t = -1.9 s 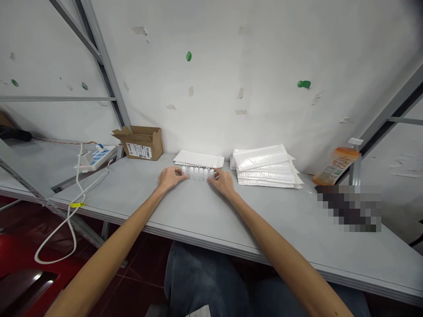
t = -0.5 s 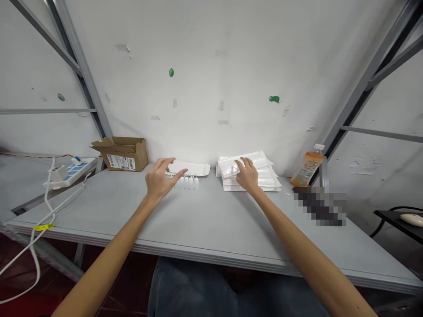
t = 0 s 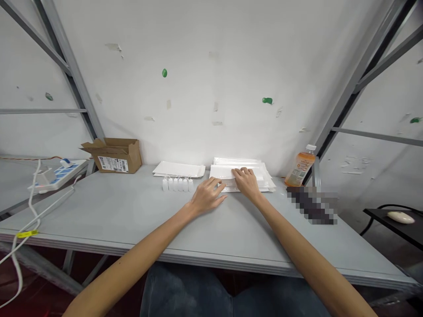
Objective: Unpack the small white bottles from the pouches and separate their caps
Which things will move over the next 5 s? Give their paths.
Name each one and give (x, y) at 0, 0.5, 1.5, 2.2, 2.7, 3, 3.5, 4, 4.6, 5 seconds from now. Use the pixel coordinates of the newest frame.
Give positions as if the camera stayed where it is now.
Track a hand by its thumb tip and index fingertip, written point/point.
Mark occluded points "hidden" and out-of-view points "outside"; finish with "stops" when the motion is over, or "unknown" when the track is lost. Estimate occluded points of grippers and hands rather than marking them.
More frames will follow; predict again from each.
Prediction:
white padded pouch: (237, 176) (242, 197) (234, 185) (238, 173) (238, 182) (237, 182) (233, 172) (233, 167) (201, 146) (183, 150)
left hand: (227, 195)/(226, 188) (239, 215)/(238, 193) (234, 192)/(240, 183) (245, 176)/(248, 177) (243, 193)/(247, 173) (229, 186)/(241, 175) (240, 184)/(248, 175) (244, 181)/(249, 175) (217, 160)/(216, 150) (194, 160)/(194, 148)
right hand: (239, 177)/(232, 173) (260, 176)/(258, 181) (261, 187)/(260, 192) (263, 181)/(258, 185) (260, 176)/(261, 183) (261, 175)/(267, 186) (256, 181)/(254, 184) (253, 187)/(253, 188) (258, 183)/(261, 189) (256, 184)/(258, 191)

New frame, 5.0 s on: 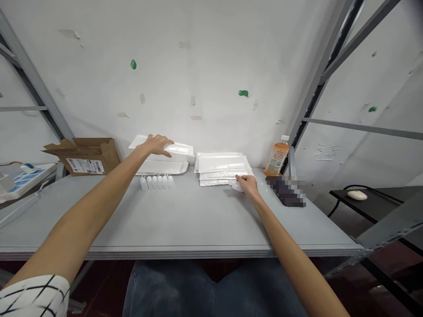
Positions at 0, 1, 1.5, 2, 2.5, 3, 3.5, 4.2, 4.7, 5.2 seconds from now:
white padded pouch: (162, 147) (164, 165) stops
small white bottle: hidden hidden (216, 186) (180, 187) (124, 183) (136, 182) stops
small white bottle: (236, 185) (226, 190) (222, 183) (199, 184) (181, 179) (179, 180) stops
left hand: (174, 156)/(174, 145) (230, 198)/(222, 200) (227, 188)/(223, 192) (180, 193)/(182, 189) (132, 184)/(131, 182) (142, 185)/(138, 183) (144, 188)/(142, 181) (188, 177)/(191, 169) (230, 170)/(225, 158) (219, 162)/(226, 157)
right hand: (236, 176)/(237, 183) (225, 175)/(227, 187) (220, 185)/(223, 186) (196, 189)/(201, 186) (181, 187)/(182, 183) (179, 188)/(178, 180) (180, 188)/(178, 179) (202, 194)/(203, 185) (221, 190)/(223, 191) (228, 184)/(229, 186)

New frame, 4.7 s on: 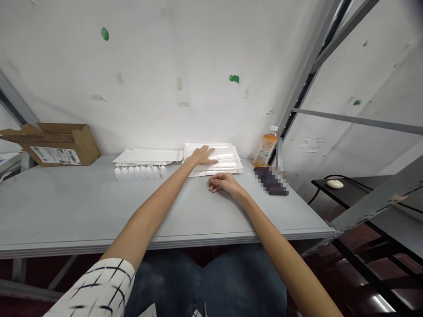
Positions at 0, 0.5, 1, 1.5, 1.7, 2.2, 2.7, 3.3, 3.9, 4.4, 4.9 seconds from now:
white padded pouch: (213, 157) (213, 158) (201, 182) (200, 184) (198, 176) (204, 161) (200, 156) (161, 135) (155, 156) (146, 155) (146, 155)
small white bottle: hidden hidden hidden hidden hidden hidden hidden (222, 182) (222, 182) (218, 186) (174, 180)
small white bottle: hidden hidden hidden hidden hidden hidden hidden (231, 181) (227, 183) (215, 177) (222, 171)
left hand: (218, 160)/(214, 149) (207, 152)/(215, 148) (201, 177)/(206, 174) (201, 195)/(207, 181) (190, 185)/(206, 173) (206, 175)/(210, 172) (204, 167)/(204, 164) (169, 144)/(173, 134) (174, 151)/(176, 147) (218, 190)/(217, 186) (172, 187)/(171, 184)
right hand: (208, 180)/(210, 182) (216, 175)/(216, 176) (232, 164)/(230, 168) (229, 172)/(227, 167) (229, 169)/(229, 163) (223, 170)/(224, 175) (224, 167)/(227, 173) (230, 163)/(230, 174) (224, 164)/(227, 176) (215, 166)/(221, 177) (214, 173)/(227, 177)

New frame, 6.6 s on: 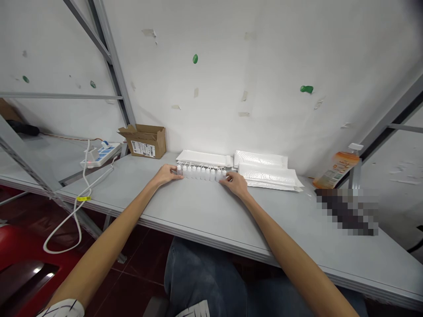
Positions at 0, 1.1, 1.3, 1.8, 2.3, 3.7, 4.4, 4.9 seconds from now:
white padded pouch: (268, 174) (268, 174) (263, 174) (262, 171) (274, 159) (252, 163) (259, 165) (260, 159)
left hand: (184, 177)/(182, 175) (236, 179)/(234, 174) (263, 196)/(257, 192) (252, 184)/(250, 188) (255, 180)/(249, 184) (245, 166)/(250, 161) (267, 173)/(270, 169) (270, 170)/(269, 165)
right hand: (221, 180)/(223, 178) (278, 175)/(269, 168) (285, 184)/(278, 174) (284, 186)/(277, 183) (294, 182)/(286, 175) (286, 173)/(279, 173) (280, 179)/(279, 182) (283, 178)/(279, 181)

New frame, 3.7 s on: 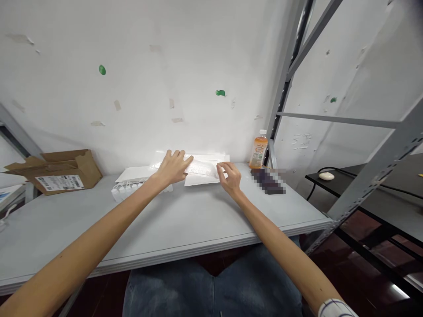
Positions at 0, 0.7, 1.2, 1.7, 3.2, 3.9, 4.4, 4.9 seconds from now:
white padded pouch: (189, 166) (196, 165) (195, 160) (192, 159) (152, 169) stops
left hand: (185, 170)/(190, 163) (201, 171)/(204, 167) (203, 168)/(203, 163) (192, 163)/(194, 159) (182, 155)/(183, 149) (197, 190)/(200, 186) (197, 193)/(197, 189) (200, 195)/(194, 197)
right hand: (218, 166)/(215, 167) (221, 172)/(220, 174) (223, 169)/(221, 173) (223, 170)/(223, 175) (217, 171)/(224, 173) (210, 170)/(215, 179) (216, 175)/(215, 179) (205, 193)/(212, 185)

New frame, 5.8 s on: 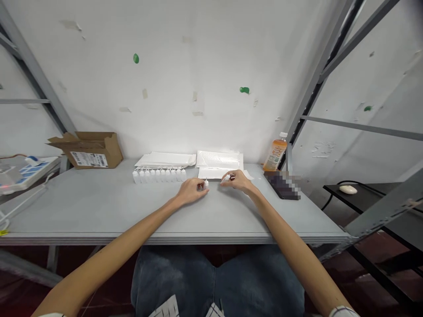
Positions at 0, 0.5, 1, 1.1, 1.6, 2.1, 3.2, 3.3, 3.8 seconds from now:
white padded pouch: (219, 173) (219, 173) (219, 173) (219, 173) (219, 173) (219, 173) (225, 161) (225, 161) (232, 157)
small white bottle: (206, 185) (150, 189) (122, 181) (124, 179) (132, 177) hidden (130, 177) stops
small white bottle: (226, 179) (205, 182) (190, 175) stops
left hand: (208, 190)/(203, 191) (152, 194)/(145, 198) (126, 186)/(123, 185) (128, 184)/(126, 183) (135, 183)/(132, 179) (152, 172)/(143, 157) (219, 185)/(225, 179) (219, 185)/(224, 179) (218, 179)/(224, 174)
right hand: (221, 185)/(223, 183) (202, 190)/(210, 190) (189, 182)/(191, 182) (189, 182)/(191, 182) (193, 182)/(190, 180) (218, 175)/(218, 169) (241, 175)/(239, 169) (239, 174)/(238, 170) (242, 167)/(241, 167)

